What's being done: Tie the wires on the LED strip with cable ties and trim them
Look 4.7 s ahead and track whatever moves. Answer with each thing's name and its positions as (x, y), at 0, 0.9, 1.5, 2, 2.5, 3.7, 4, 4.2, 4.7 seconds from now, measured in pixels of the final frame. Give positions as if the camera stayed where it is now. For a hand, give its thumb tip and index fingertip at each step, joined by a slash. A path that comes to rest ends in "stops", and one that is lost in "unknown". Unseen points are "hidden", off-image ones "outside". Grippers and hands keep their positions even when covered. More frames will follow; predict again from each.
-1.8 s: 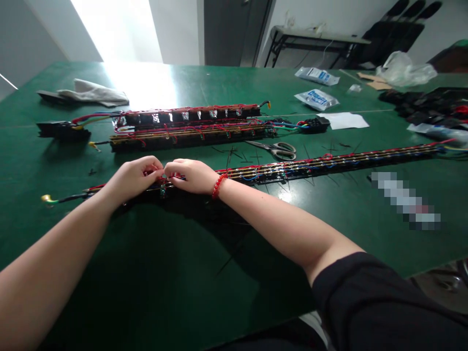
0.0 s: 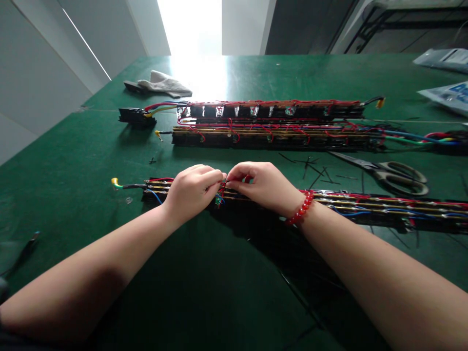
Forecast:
black cable tie: (224, 182) (227, 181) (227, 181) (227, 178) stops
right hand: (228, 182)/(227, 184) (227, 183)/(231, 184) (232, 183)/(232, 182) (232, 180)/(230, 182) (235, 177)/(236, 178) (233, 168)/(235, 167) (230, 174)/(231, 175) (230, 175)/(230, 177) (236, 171)/(233, 172)

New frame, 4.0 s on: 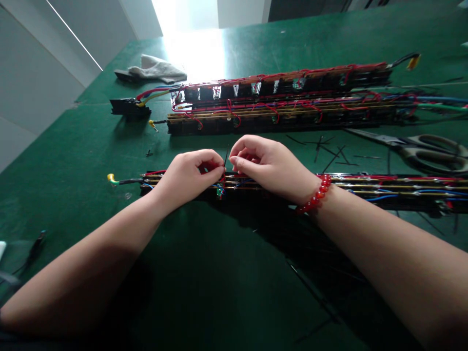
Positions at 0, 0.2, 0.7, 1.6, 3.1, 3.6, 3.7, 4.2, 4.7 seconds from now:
black cable tie: hidden hidden hidden hidden hidden hidden hidden (294, 253) (231, 161)
left hand: (223, 168)/(223, 172) (223, 167)/(223, 172) (220, 169)/(225, 168) (223, 174)/(229, 164) (280, 265)/(280, 252) (271, 246)/(270, 247) (271, 243)/(270, 241) (275, 246)/(280, 247) (220, 160)/(223, 161)
right hand: (230, 161)/(232, 162) (230, 162)/(230, 165) (236, 158)/(233, 158) (338, 284)/(338, 277) (348, 280)/(341, 282) (342, 276)/(334, 277) (340, 277)/(332, 276) (312, 278)/(312, 255) (242, 180)/(243, 168)

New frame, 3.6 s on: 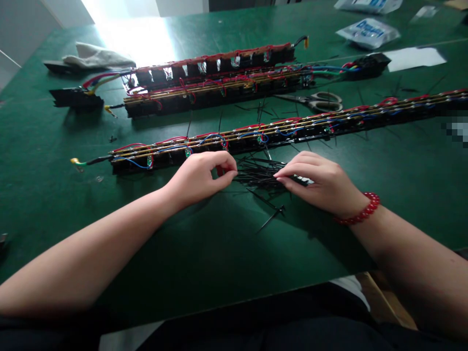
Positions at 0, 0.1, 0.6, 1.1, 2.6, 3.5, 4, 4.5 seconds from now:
black cable tie: hidden hidden (246, 166) (191, 113) (189, 127) (186, 130) (186, 133) (187, 134)
left hand: (233, 171)/(234, 175) (232, 169)/(233, 170) (234, 167)/(239, 168) (183, 116)/(186, 119) (183, 149)/(186, 145) (189, 144)/(180, 145) stops
right hand: (279, 178)/(276, 181) (279, 179)/(275, 182) (255, 171)/(256, 163) (201, 122)/(200, 114) (182, 127)/(188, 124) (181, 129)/(185, 123) (183, 132)/(186, 130) (184, 133)/(186, 131)

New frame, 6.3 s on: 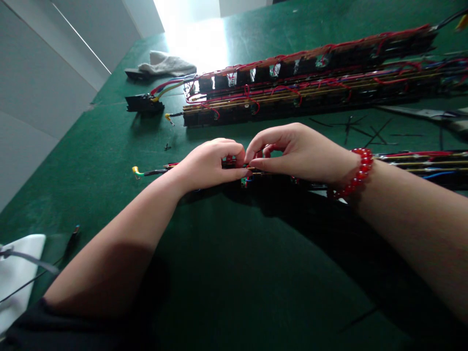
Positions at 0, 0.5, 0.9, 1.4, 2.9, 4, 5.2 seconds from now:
black cable tie: (247, 164) (247, 163) (246, 164) (246, 164) (244, 163) (241, 163) (247, 180)
left hand: (245, 171)/(236, 169) (246, 170)/(238, 168) (245, 170)/(238, 167) (242, 170)/(240, 167) (238, 159)/(239, 161) (241, 147)/(235, 151) (244, 184)/(233, 199)
right hand: (249, 166)/(246, 164) (248, 166)/(250, 151) (249, 163)/(247, 153) (250, 163)/(246, 160) (251, 165)/(248, 165) (250, 170)/(245, 169) (246, 173)/(247, 176)

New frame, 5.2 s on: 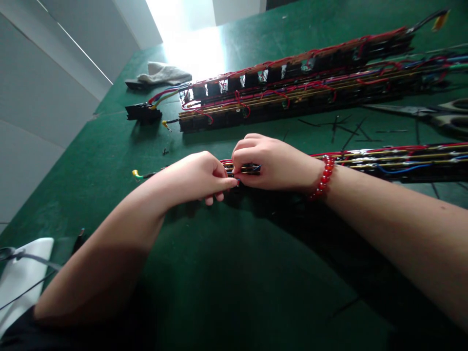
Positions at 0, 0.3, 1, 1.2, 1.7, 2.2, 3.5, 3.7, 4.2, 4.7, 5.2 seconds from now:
black cable tie: hidden hidden hidden hidden hidden hidden (380, 294) (338, 247) (220, 146) (209, 141) (207, 146)
left hand: (235, 183)/(225, 197) (233, 188)/(229, 198) (227, 190)/(228, 199) (227, 189)/(226, 198) (225, 189)/(219, 199) (230, 194)/(217, 201) (251, 236)/(235, 237) (232, 164)/(227, 175) (212, 161)/(214, 158) (213, 154)/(218, 159) (212, 158)/(214, 163)

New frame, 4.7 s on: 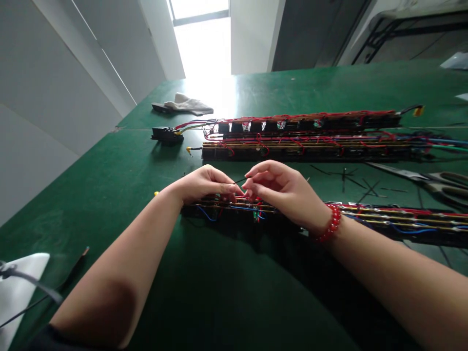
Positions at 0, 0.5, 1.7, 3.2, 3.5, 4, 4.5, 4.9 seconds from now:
black cable tie: (240, 180) (238, 185) (243, 195) (229, 195) (228, 195) (222, 201) (216, 193) (219, 191)
left hand: (242, 192)/(242, 195) (241, 196)/(238, 199) (241, 195)/(241, 197) (225, 199)/(228, 194) (224, 198)/(225, 192) (226, 183)/(224, 187) (224, 182)/(218, 187) (225, 185)/(226, 179)
right hand: (246, 189)/(248, 178) (244, 191)/(242, 184) (245, 191)/(251, 190) (243, 200)/(241, 199) (243, 202)/(244, 204) (231, 212)/(235, 217) (221, 202)/(223, 208) (226, 193)/(222, 196)

